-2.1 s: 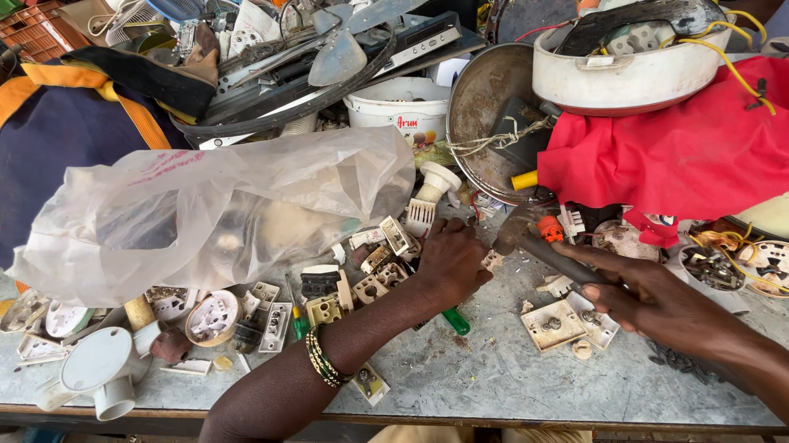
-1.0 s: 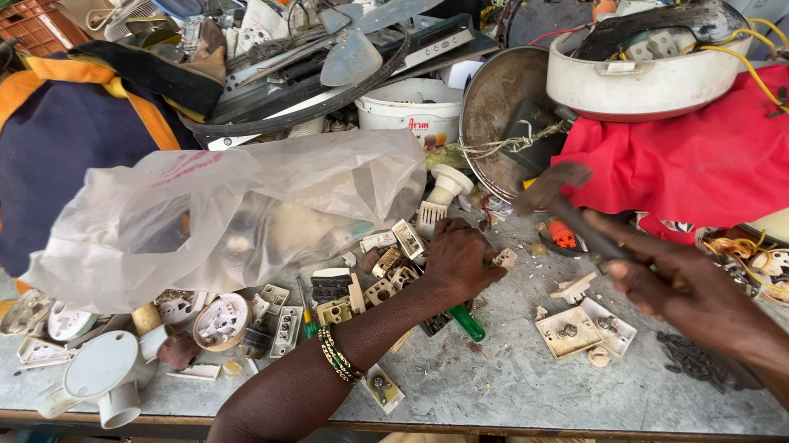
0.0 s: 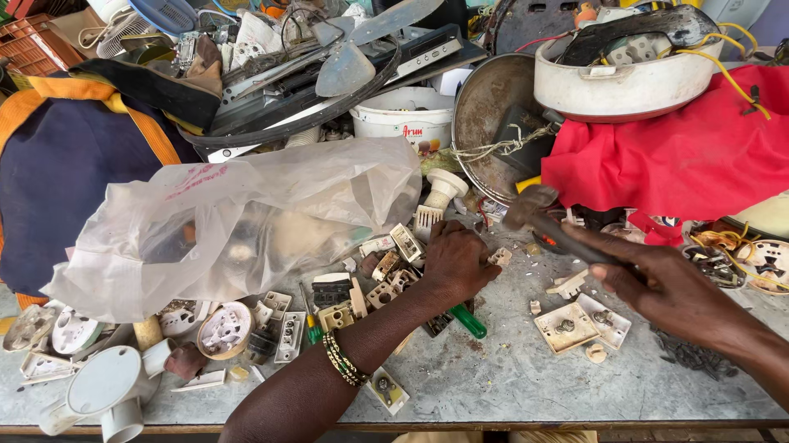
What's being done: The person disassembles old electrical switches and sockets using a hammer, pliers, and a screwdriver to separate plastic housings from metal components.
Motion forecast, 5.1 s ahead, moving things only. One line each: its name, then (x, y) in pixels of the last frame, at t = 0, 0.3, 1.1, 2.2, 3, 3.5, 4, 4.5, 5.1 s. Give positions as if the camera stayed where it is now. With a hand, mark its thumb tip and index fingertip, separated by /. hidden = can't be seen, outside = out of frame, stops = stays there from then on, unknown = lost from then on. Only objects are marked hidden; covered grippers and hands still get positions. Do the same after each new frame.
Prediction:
claw hammer with dark handle: (592, 253) (574, 273) (660, 267) (568, 292) (611, 280) (657, 275) (596, 305) (622, 275) (589, 303)
small broken beige switch piece: (499, 257) (496, 259) (489, 239) (489, 239) (489, 239) (489, 239) hidden hidden hidden
cream switch plate with metal centre: (566, 326) (566, 326) (566, 326) (566, 339) (527, 321) (500, 254) (496, 254) stops
left hand: (496, 273)/(475, 271) (496, 270)/(476, 267) (562, 353)/(526, 316) (558, 356)/(570, 318) (524, 334)/(531, 315) (495, 276)/(471, 266) (491, 276)/(475, 264) (485, 269)/(469, 270) (488, 268)/(471, 269)
right hand: (591, 275)/(572, 226) (574, 290)/(547, 243) (654, 290)/(645, 242) (557, 291)/(536, 258) (579, 260)/(564, 220) (637, 283)/(627, 231) (595, 326)/(580, 273) (613, 310)/(617, 251) (584, 322)/(565, 269)

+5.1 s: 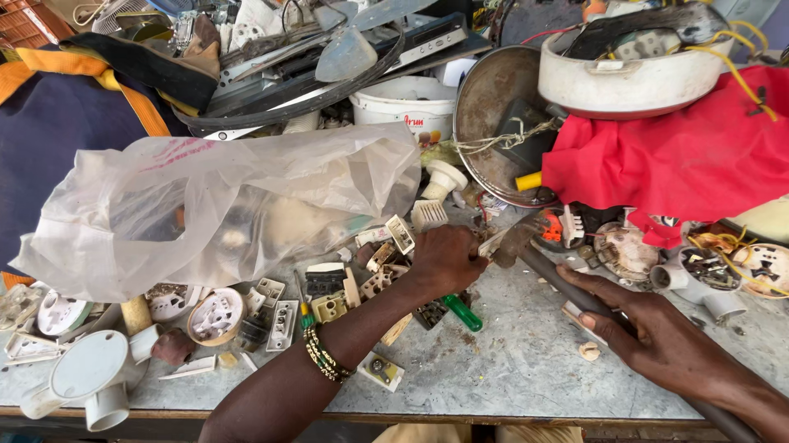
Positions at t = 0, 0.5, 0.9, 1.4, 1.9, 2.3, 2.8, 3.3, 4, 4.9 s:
claw hammer with dark handle: (588, 302) (606, 315) (544, 325) (531, 323) stops
cream switch plate with metal centre: (492, 245) (540, 263) (566, 279) (552, 255) (457, 209) (435, 202) (438, 206) (464, 240) (468, 245) hidden
green-handled screwdriver: (454, 304) (454, 304) (454, 304) (454, 304) (454, 304) (458, 282) (508, 255) (555, 300) (549, 300) (542, 293)
left hand: (486, 264)/(469, 265) (513, 279)/(490, 289) (537, 301)/(496, 309) (530, 281)/(507, 284) (452, 162)/(480, 183) (425, 146)/(453, 182) (428, 151)/(459, 191) (463, 178)/(502, 232) (463, 181)/(507, 236) (474, 193)/(495, 240)
right hand: (581, 321)/(564, 267) (576, 290)/(565, 252) (518, 292)/(512, 275) (573, 258)/(557, 221) (490, 237)/(482, 212) (493, 301)/(463, 280) (529, 276)/(512, 242) (569, 306)/(546, 279) (566, 304)/(542, 284) (539, 301)/(525, 285)

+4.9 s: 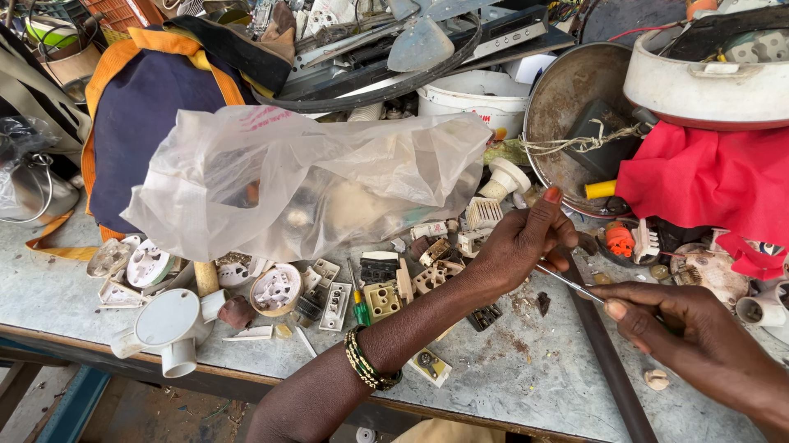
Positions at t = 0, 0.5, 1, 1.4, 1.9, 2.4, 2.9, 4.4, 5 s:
cream switch plate with metal centre: hidden hidden (544, 238) (531, 234) (526, 231) (521, 228) (529, 225) hidden (497, 195)
green-handled screwdriver: (613, 308) (610, 309) (603, 298) (620, 293) (574, 318) (536, 339) (536, 339) (532, 334) (522, 328)
left hand: (548, 194)/(564, 246) (536, 194)/(553, 242) (543, 184)/(560, 234) (518, 170)/(558, 233) (505, 166)/(535, 211) (520, 176)/(542, 227) (531, 181)/(552, 231) (516, 165)/(543, 217) (483, 138)/(521, 187)
right hand: (607, 315)/(591, 297) (622, 349)/(586, 294) (593, 308)/(585, 296) (594, 296)/(608, 277) (536, 348)/(534, 315) (768, 370)/(764, 352) (732, 363)/(741, 355) (539, 357)/(518, 305) (602, 314)/(593, 276)

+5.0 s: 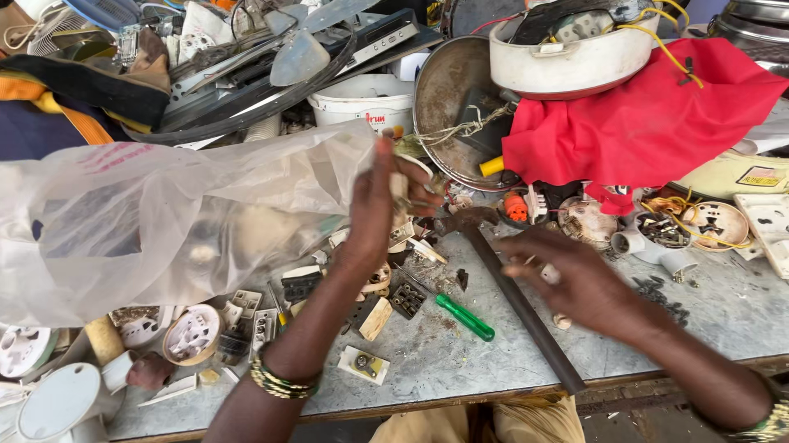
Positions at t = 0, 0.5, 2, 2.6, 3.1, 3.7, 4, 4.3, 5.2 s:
cream switch plate with metal centre: (399, 191) outside (448, 234) (451, 231) (453, 233) (458, 227) (460, 224) (463, 221) (452, 220)
green screwdriver with yellow collar: (282, 320) (282, 320) (538, 264) (518, 254) (518, 255) (518, 257) (510, 258) (506, 259) (522, 257)
left hand: (373, 140)/(420, 179) outside (435, 181)/(473, 221) (437, 175)/(482, 217) (439, 176)/(484, 219) (458, 184)/(488, 222) (443, 183)/(470, 220) (449, 176)/(477, 224) (443, 161)/(475, 204)

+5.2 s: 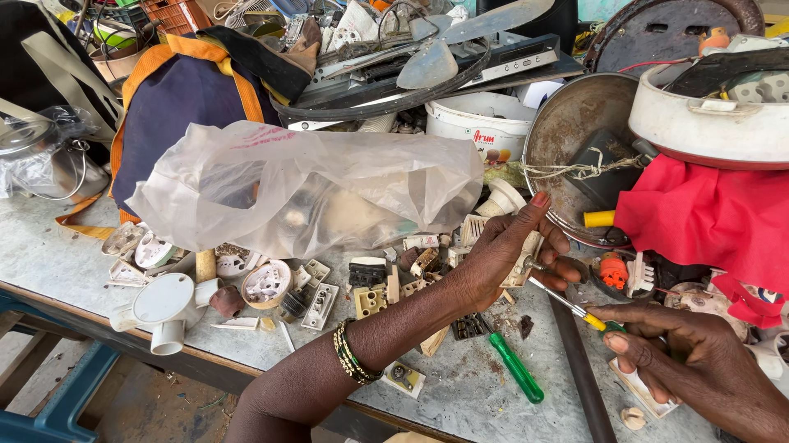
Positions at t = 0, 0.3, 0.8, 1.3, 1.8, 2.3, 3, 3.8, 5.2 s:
cream switch plate with metal centre: (524, 260) (527, 264) (527, 264) (525, 262) (531, 269) (532, 274) (531, 274) (534, 275) (534, 260)
green screwdriver with yellow collar: (598, 325) (596, 325) (599, 328) (602, 332) (603, 338) (605, 337) (605, 330) (600, 335) (583, 331)
left hand: (534, 195)/(556, 251) (538, 199)/(560, 256) (539, 200)/(561, 257) (522, 190)/(565, 251) (531, 195)/(585, 266) (537, 201)/(586, 268) (542, 209)/(573, 269) (550, 216)/(572, 273) (543, 229)/(549, 279)
right hand: (618, 343)/(606, 318) (611, 340)/(600, 321) (624, 320)/(601, 328) (625, 323)/(599, 326) (624, 330)/(603, 331) (627, 337)/(608, 331) (625, 360)/(606, 321) (621, 361)/(608, 329) (591, 342)/(581, 321)

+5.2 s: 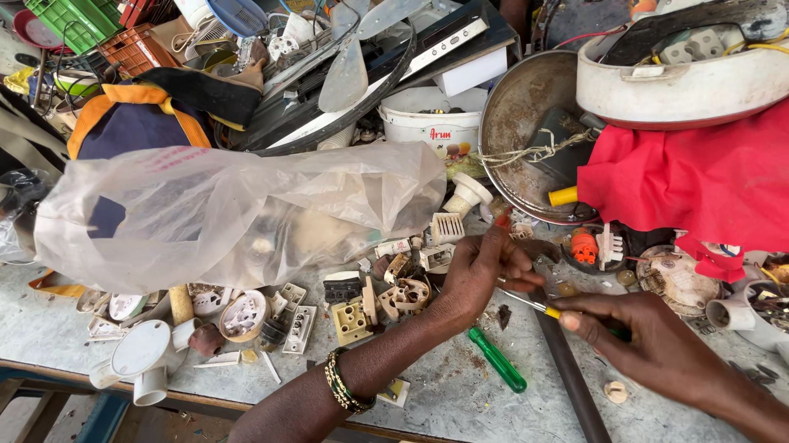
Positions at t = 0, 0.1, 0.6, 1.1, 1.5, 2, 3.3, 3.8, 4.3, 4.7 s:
cream switch plate with metal centre: (496, 253) (496, 252) (481, 265) (486, 268) (490, 268) (493, 268) hidden (462, 252) (469, 257) (492, 248)
green screwdriver with yellow collar: (557, 315) (561, 315) (585, 324) (584, 325) (579, 324) (579, 323) (559, 314) (562, 300) (584, 323) (560, 248)
left hand: (500, 221)/(516, 269) (491, 216)/(517, 262) (475, 192)/(536, 242) (485, 200)/(544, 247) (494, 206)/(548, 252) (497, 212)/(547, 250) (475, 218)/(526, 248) (447, 182)/(520, 228) (458, 179)/(523, 233) (464, 191)/(515, 173)
right hand: (565, 326)/(556, 305) (572, 310)/(568, 319) (603, 312)/(590, 320) (605, 320)/(592, 316) (598, 325)/(584, 314) (597, 320)/(584, 313) (566, 341)/(550, 303) (574, 335)/(559, 290) (611, 329)/(581, 308) (542, 274)/(536, 246)

